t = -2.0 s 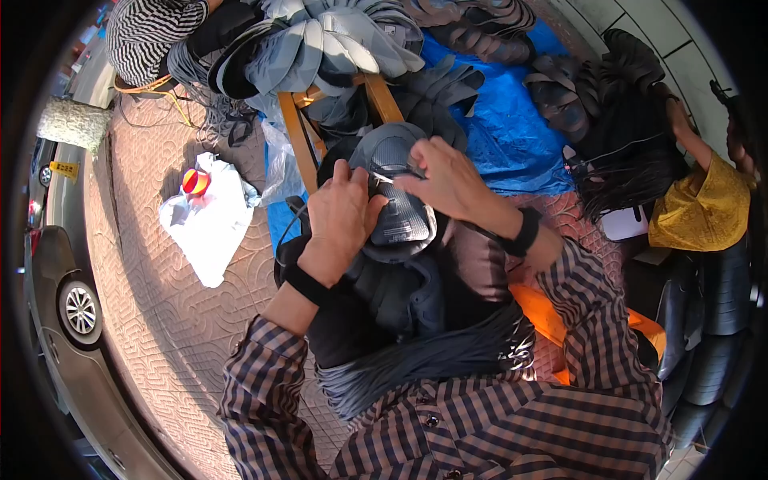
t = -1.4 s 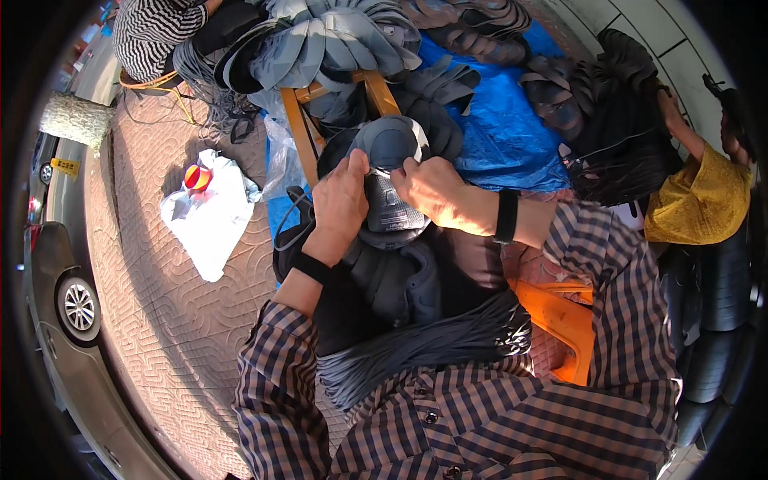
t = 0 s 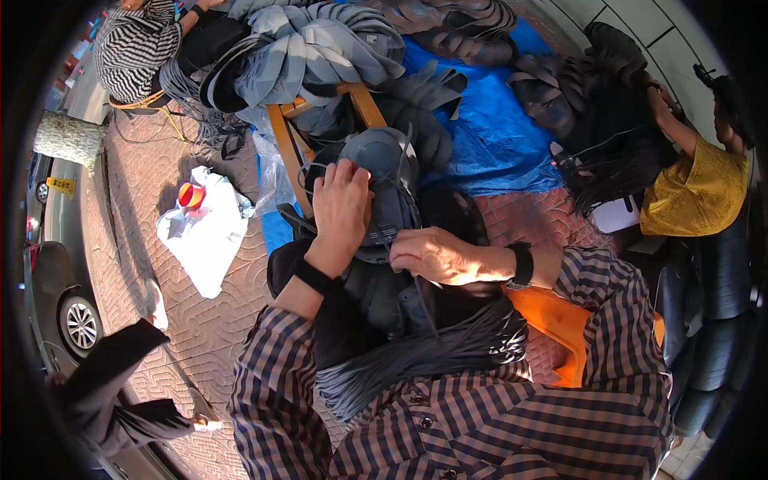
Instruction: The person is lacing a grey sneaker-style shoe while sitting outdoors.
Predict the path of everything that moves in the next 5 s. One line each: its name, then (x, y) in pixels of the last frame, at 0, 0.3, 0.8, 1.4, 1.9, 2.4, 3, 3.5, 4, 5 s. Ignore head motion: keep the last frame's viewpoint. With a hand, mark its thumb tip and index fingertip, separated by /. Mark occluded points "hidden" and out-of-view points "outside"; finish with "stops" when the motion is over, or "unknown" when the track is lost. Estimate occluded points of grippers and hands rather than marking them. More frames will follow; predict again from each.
grey shoelace: (390, 222) (407, 206) (418, 192) (377, 190) (378, 193) (375, 196) (382, 187) stops
left hand: (367, 192)/(370, 177) (363, 187)/(363, 180) (376, 211)/(371, 195) (415, 245)/(420, 244) (244, 313)/(248, 311) (247, 291)/(246, 273) (345, 205)/(345, 202) (183, 250)/(187, 238) (146, 293)/(145, 280) (346, 192)/(350, 187)
right hand: (404, 262)/(400, 264) (492, 234)/(489, 229) (590, 227)/(589, 219) (392, 186)/(390, 174) (416, 199)/(423, 202) (423, 208)/(429, 204) (451, 187)/(456, 187) (535, 172)/(535, 175) (607, 140)/(604, 136) (409, 190)/(410, 185)

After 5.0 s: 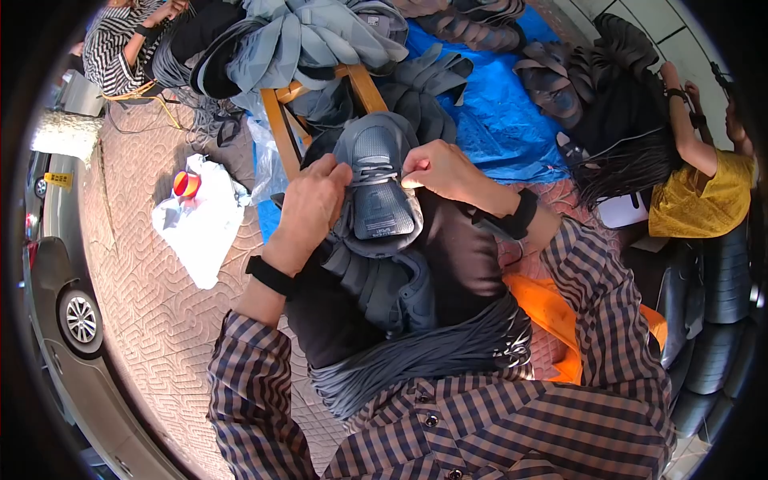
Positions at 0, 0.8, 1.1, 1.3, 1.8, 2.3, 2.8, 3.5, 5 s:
grey shoelace: (376, 176) (378, 180) (380, 183) (373, 181) (365, 188) (381, 213) (390, 213) (380, 183) (376, 190)
left hand: (340, 184)/(344, 178) (363, 203)/(363, 194) (363, 195)/(363, 187) (352, 197)/(355, 187) (404, 348)/(415, 347) (360, 185)/(363, 171) (351, 193)/(357, 179) (439, 262)/(433, 245) (203, 269)/(210, 264)
right hand: (409, 181)/(410, 176) (415, 208)/(400, 195) (404, 201)/(403, 196) (405, 196)/(401, 188) (409, 190)/(410, 181) (393, 281)/(396, 272) (417, 282)/(417, 276) (392, 176)/(382, 167) (464, 194)/(455, 190)

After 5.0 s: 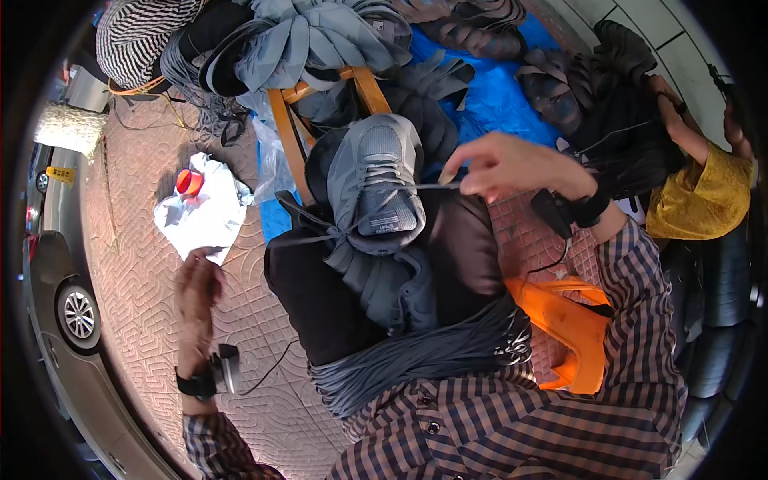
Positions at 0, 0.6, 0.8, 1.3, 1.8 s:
left hand: (207, 259)/(214, 255) (136, 196)/(145, 188) (256, 183)/(261, 183) (335, 201)/(336, 196) (349, 200)/(348, 195)
right hand: (467, 191)/(458, 187) (528, 107)/(519, 108) (446, 171)/(439, 165) (423, 199)/(420, 196) (412, 195)/(408, 190)

